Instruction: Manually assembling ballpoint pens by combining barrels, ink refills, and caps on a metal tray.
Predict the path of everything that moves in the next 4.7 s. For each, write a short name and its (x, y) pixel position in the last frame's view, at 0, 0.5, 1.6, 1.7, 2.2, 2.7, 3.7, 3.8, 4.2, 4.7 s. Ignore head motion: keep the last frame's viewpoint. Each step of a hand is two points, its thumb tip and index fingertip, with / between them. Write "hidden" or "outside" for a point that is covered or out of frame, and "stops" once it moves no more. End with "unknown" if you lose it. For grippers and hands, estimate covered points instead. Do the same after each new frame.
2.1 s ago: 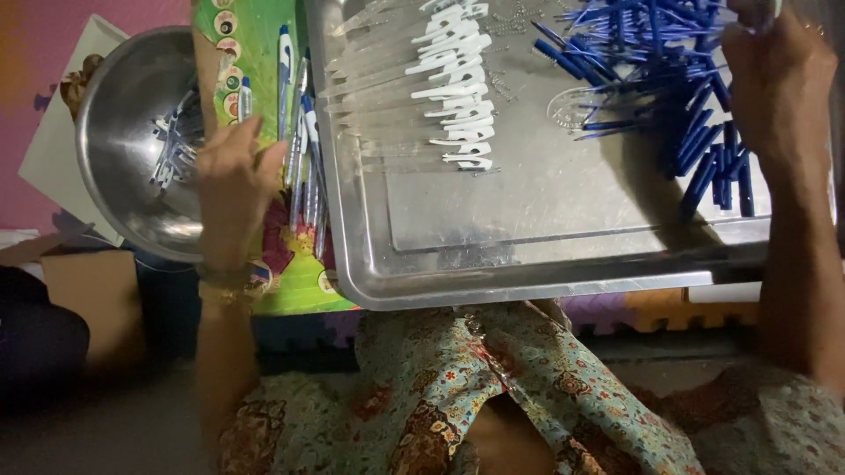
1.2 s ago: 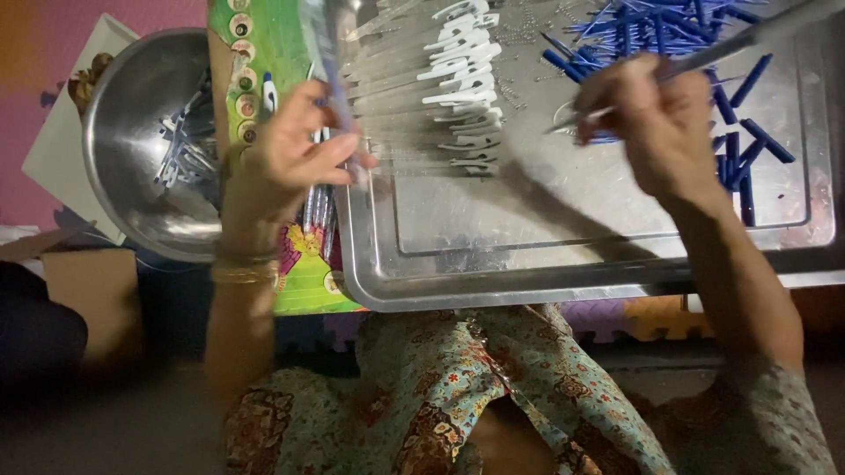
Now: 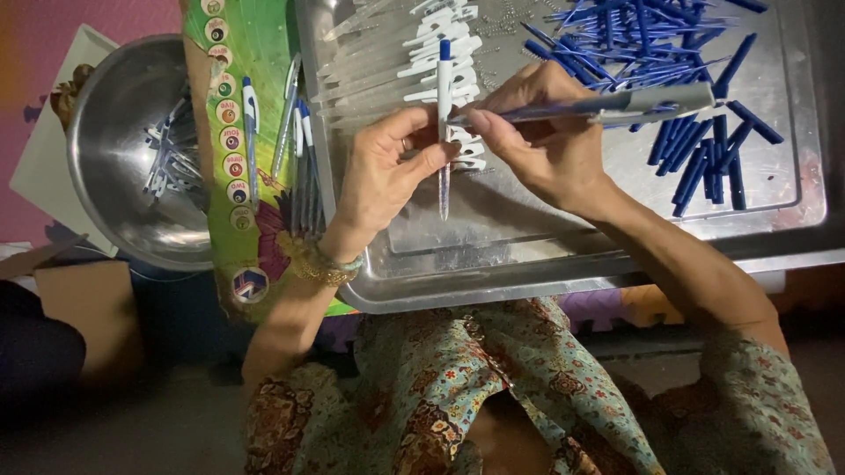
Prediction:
blue and white ballpoint pen: (594, 107) (499, 219) (697, 9) (630, 28) (673, 18) (655, 30) (602, 74) (518, 145) (477, 183) (568, 40)
clear pen with white clip: (444, 128) (446, 126) (464, 134) (471, 132) (445, 155) (418, 178) (402, 174) stops
left hand: (454, 156)/(455, 114) (460, 144)/(457, 114) (450, 154)/(460, 119) (456, 150)/(469, 114) (442, 85)/(446, 76) (413, 177)/(426, 159) (379, 96)/(393, 81) (327, 101)/(316, 92) (302, 137)/(282, 119) (258, 118)/(230, 88)
right hand: (470, 120)/(497, 113) (462, 159)/(465, 159) (684, 33)/(653, 14) (601, 52)/(563, 40) (632, 20)/(616, 28) (610, 46)/(598, 54) (612, 93)/(603, 84) (549, 138)/(534, 127) (509, 167)/(501, 158) (573, 72)/(574, 77)

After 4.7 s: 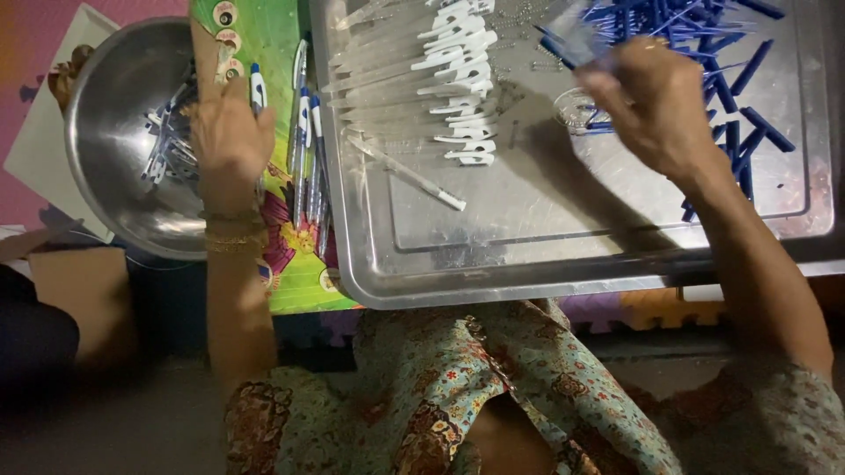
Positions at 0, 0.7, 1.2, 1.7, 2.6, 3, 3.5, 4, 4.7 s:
blue and white ballpoint pen: (584, 46) (671, 58) (657, 85) (644, 86) (639, 8) (676, 18) (526, 80) (551, 73) (612, 53)
clear pen with white clip: (407, 174) (407, 174) (407, 174) (407, 174) (407, 174) (407, 174) (407, 174) (425, 169) (446, 174)
clear pen with white clip: (257, 100) (402, 101) (481, 107) (480, 111) (495, 133) hidden hidden hidden hidden
left hand: (266, 113)/(239, 82) (398, 118)/(409, 82) (475, 129)/(487, 82) (478, 132)/(484, 89) (487, 158)/(506, 134) (466, 96)/(459, 99) (443, 96)/(460, 96) (422, 163)/(434, 150) (509, 131)/(496, 115)
right hand: (587, 78)/(588, 83) (548, 101)/(567, 71) (529, 101)/(557, 81) (520, 96)/(544, 86) (583, 43)/(570, 56) (666, 34)/(659, 40) (547, 101)/(547, 90) (560, 101)/(570, 92) (624, 73)/(636, 69)

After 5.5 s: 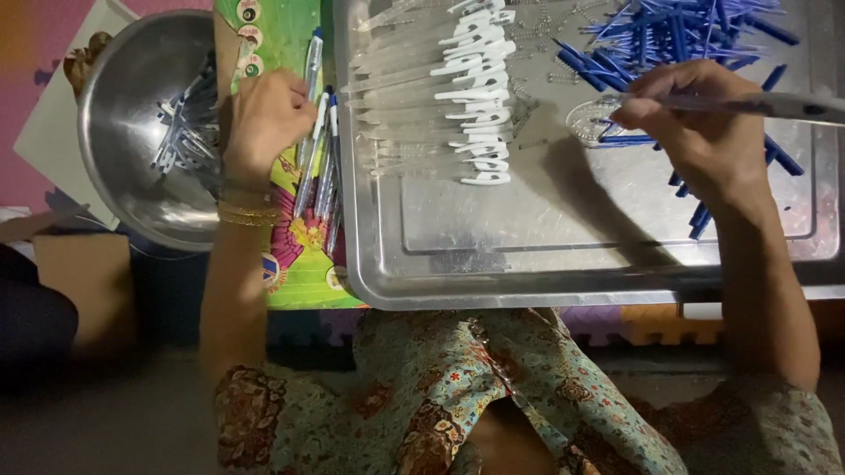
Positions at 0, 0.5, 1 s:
blue and white ballpoint pen: (733, 106) (677, 133) (631, 137)
clear pen with white clip: (309, 90) (410, 103) (474, 133)
left hand: (295, 108)/(301, 94) (404, 128)/(415, 89) (461, 156)/(483, 119)
right hand: (636, 112)/(651, 101) (548, 135)/(567, 114) (518, 138)/(531, 121)

